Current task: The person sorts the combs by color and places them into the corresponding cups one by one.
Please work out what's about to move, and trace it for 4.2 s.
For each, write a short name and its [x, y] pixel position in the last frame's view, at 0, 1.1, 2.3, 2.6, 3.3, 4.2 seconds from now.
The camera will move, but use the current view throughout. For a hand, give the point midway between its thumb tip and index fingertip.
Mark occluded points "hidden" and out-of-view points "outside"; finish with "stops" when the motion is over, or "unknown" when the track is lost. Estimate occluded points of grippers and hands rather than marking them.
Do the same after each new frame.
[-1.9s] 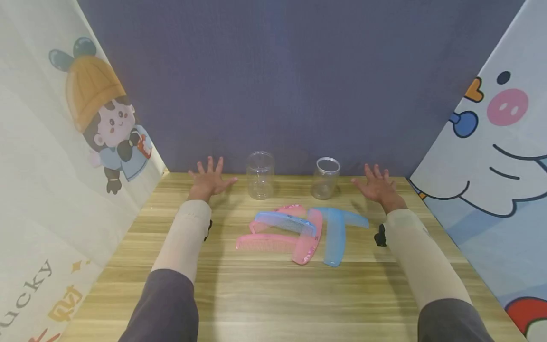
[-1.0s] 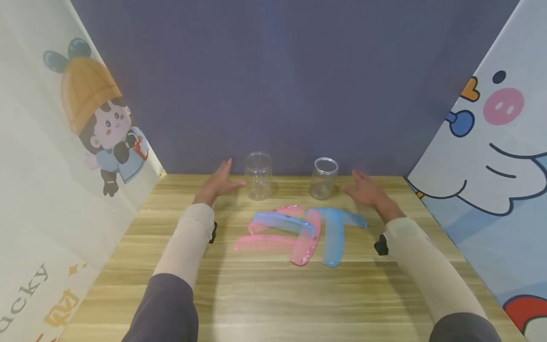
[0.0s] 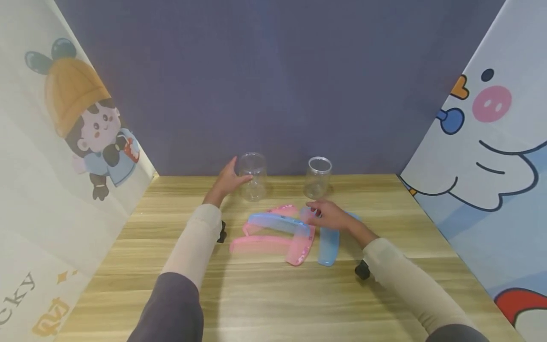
blue plastic comb: [279, 222] [278, 223] [281, 214] [283, 210] [288, 197] [285, 160]
right hand: [310, 214] [299, 230] [304, 215] [305, 209] [310, 195] [308, 159]

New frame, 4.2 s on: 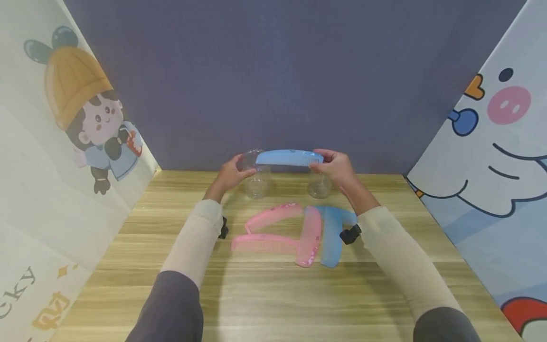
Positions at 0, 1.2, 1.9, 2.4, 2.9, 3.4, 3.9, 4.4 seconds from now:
blue plastic comb: [290, 158] [277, 152] [260, 168] stops
right hand: [314, 158] [297, 140] [300, 155] [322, 178] [342, 201] [353, 216] stops

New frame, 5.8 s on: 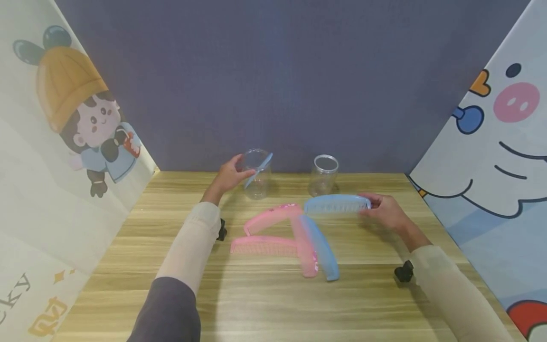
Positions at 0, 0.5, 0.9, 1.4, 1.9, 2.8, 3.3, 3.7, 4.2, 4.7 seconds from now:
blue plastic comb: [338, 202] [334, 195] [328, 181] [315, 162] [299, 150] [281, 149] [260, 165] stops
right hand: [362, 203] [360, 196] [356, 181] [343, 162] [324, 147] [301, 138] [300, 142] [306, 172] [322, 210] [328, 245]

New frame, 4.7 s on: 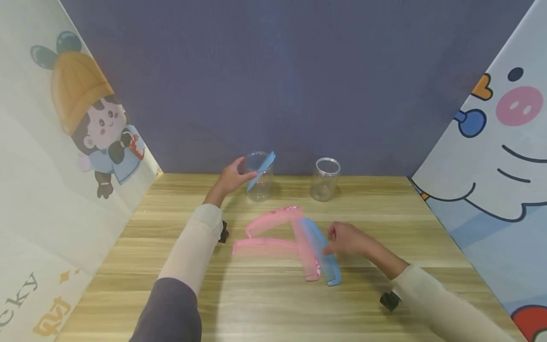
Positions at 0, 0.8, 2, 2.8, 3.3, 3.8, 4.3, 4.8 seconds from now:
blue plastic comb: [322, 250] [321, 246] [324, 229] [329, 220] [328, 202] [322, 181] [309, 156] [295, 148]
right hand: [330, 247] [332, 269] [350, 239] [353, 218] [353, 202] [348, 180] [335, 155] [318, 144]

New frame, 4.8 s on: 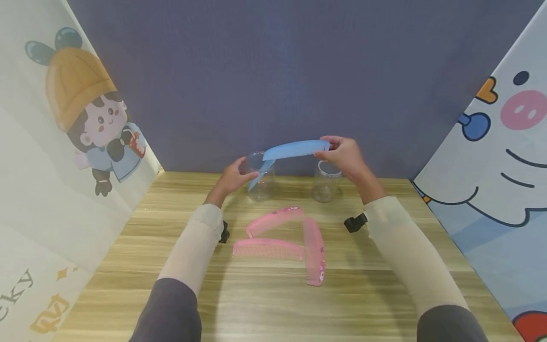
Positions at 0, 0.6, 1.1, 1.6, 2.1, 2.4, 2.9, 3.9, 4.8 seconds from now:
blue plastic comb: [297, 148] [287, 145] [269, 163] stops
left hand: [253, 164] [253, 164] [253, 164] [254, 167] [254, 188] [259, 203] [261, 223] [256, 234] [254, 215]
right hand: [320, 145] [308, 135] [312, 132] [326, 143] [342, 151] [344, 160] [334, 169] stops

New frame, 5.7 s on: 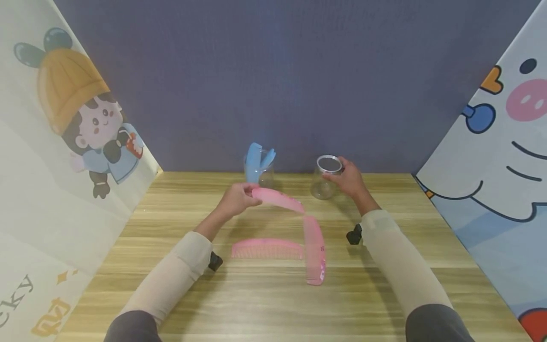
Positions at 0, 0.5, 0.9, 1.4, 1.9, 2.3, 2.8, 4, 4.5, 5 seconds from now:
pink plastic comb: [278, 199] [285, 179] [292, 166] [302, 161] [309, 157] [315, 156] [317, 156] [325, 171] stops
left hand: [262, 195] [263, 177] [269, 164] [282, 157] [294, 148] [304, 145] [310, 144] [300, 177] [275, 204] [249, 232]

